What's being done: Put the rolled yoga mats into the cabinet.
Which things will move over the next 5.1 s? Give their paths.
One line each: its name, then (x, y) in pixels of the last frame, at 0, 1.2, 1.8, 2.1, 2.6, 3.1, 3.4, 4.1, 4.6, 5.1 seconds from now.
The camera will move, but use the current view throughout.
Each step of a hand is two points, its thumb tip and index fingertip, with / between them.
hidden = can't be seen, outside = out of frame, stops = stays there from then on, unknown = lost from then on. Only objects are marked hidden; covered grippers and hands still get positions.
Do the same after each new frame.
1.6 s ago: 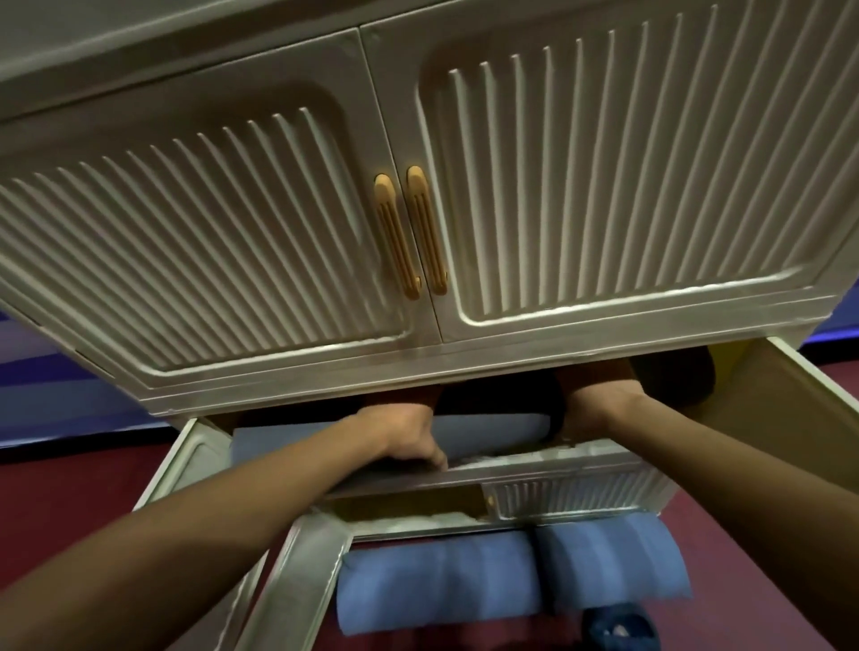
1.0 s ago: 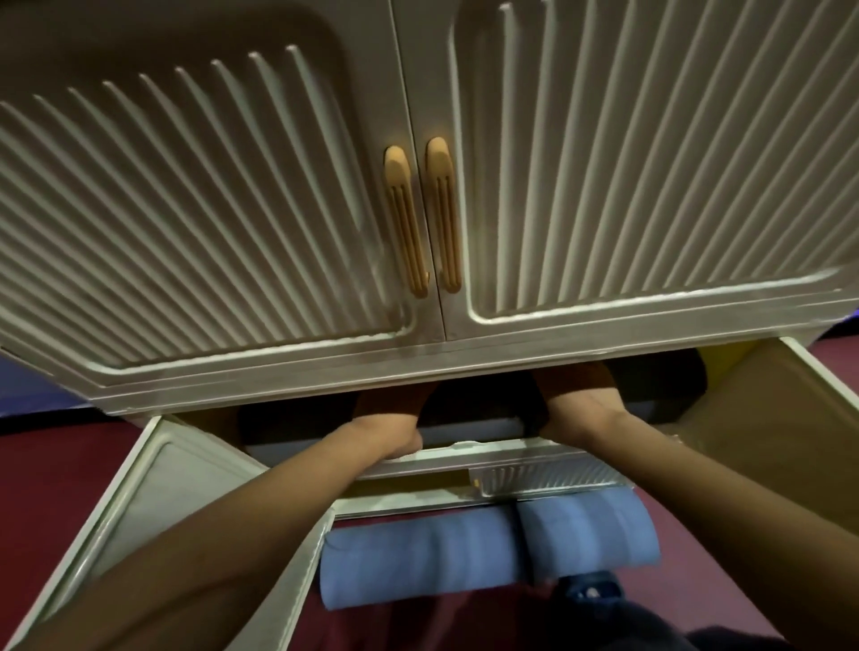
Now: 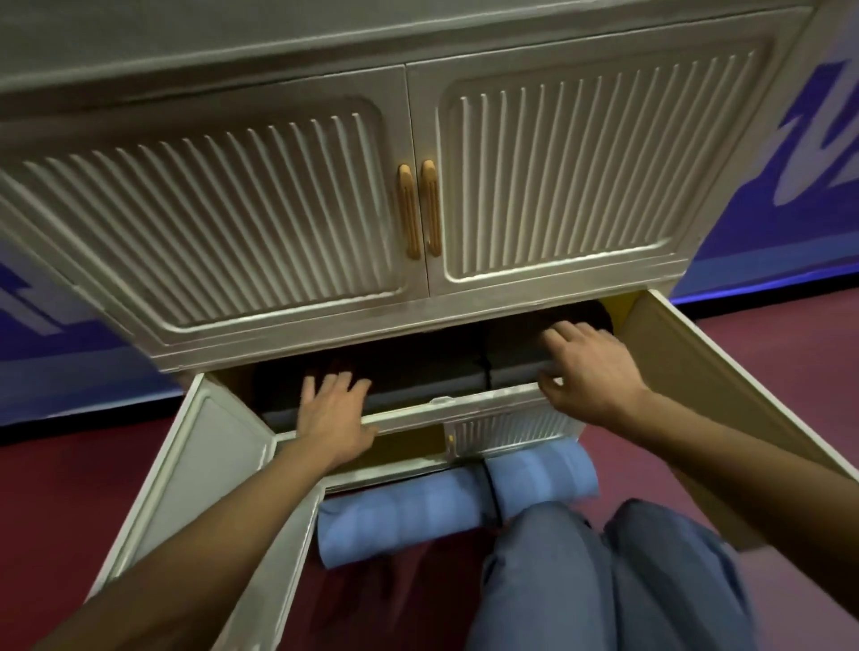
light blue rolled yoga mat: (456, 502) (456, 502) (456, 502) (456, 502) (469, 496) (492, 508) (502, 493) (487, 512) (574, 535) (601, 566)
cream ribbed cabinet door with gold handle: (188, 490) (331, 438) (316, 388) (325, 385) stops
cream ribbed cabinet door with gold handle: (711, 403) (615, 433) (539, 342) (530, 348) stops
left hand: (378, 423)/(368, 376) (320, 418)/(343, 443) (352, 352)/(344, 347) (388, 393)/(386, 400) (487, 502)/(463, 478) (478, 487)/(473, 496) (484, 462)/(453, 463) (478, 558)/(460, 496) (513, 612)/(515, 586) (502, 477)/(450, 450)
right hand: (544, 380)/(553, 356) (615, 397)/(599, 413) (537, 306)/(538, 344) (544, 391)/(537, 413) (558, 475)/(565, 490) (531, 451)/(538, 442) (516, 455)/(524, 447) (525, 482)/(532, 453) (577, 547)/(531, 491) (587, 560)/(572, 518)

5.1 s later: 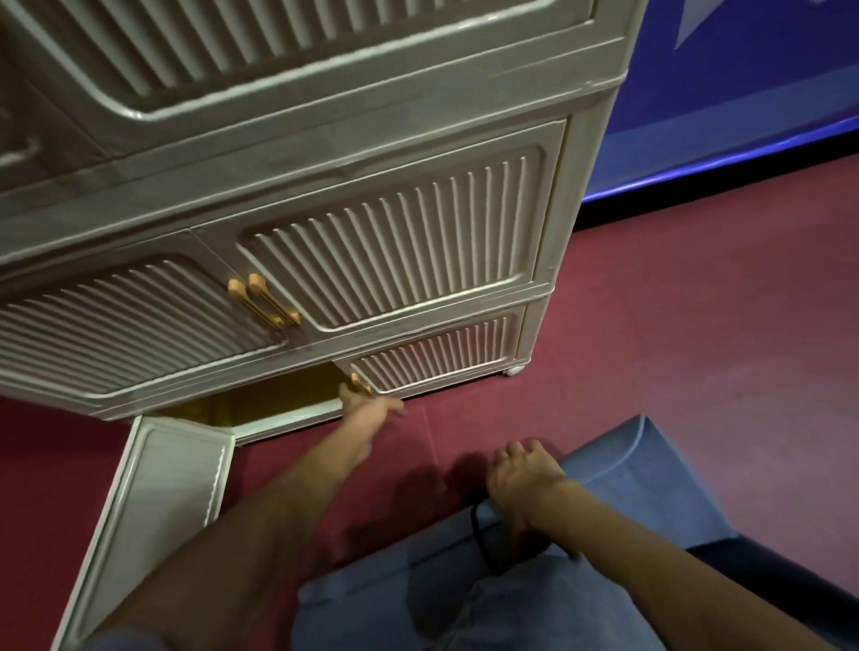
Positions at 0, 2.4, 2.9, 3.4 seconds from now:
light blue rolled yoga mat: (483, 550) outside (590, 592) (525, 530)
cream ribbed cabinet door with gold handle: (432, 354) (563, 399) stops
left hand: (407, 419)/(362, 389) (560, 595)/(570, 523) unknown

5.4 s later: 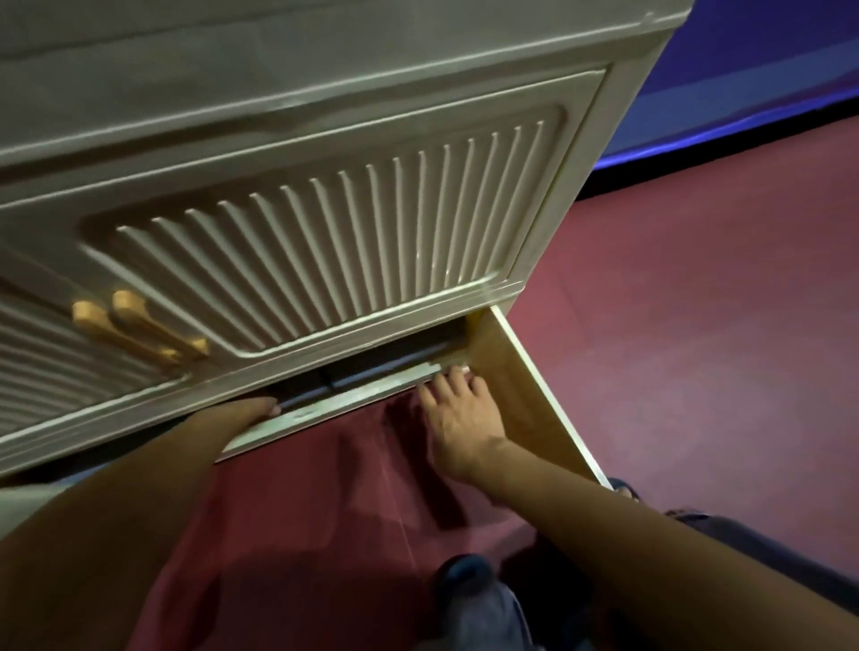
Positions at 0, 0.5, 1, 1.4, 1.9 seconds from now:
light blue rolled yoga mat: hidden hidden (296, 386) (277, 399) (277, 399)
cream ribbed cabinet door with gold handle: (20, 507) (20, 507) (20, 507) (34, 600) (180, 513)
cream ribbed cabinet door with gold handle: (530, 396) (530, 396) (498, 420) (472, 432) (442, 421)
right hand: (434, 442)/(423, 380) (459, 404)/(456, 374) (504, 416)/(512, 439) (487, 425)/(467, 446) (430, 416)/(418, 438)

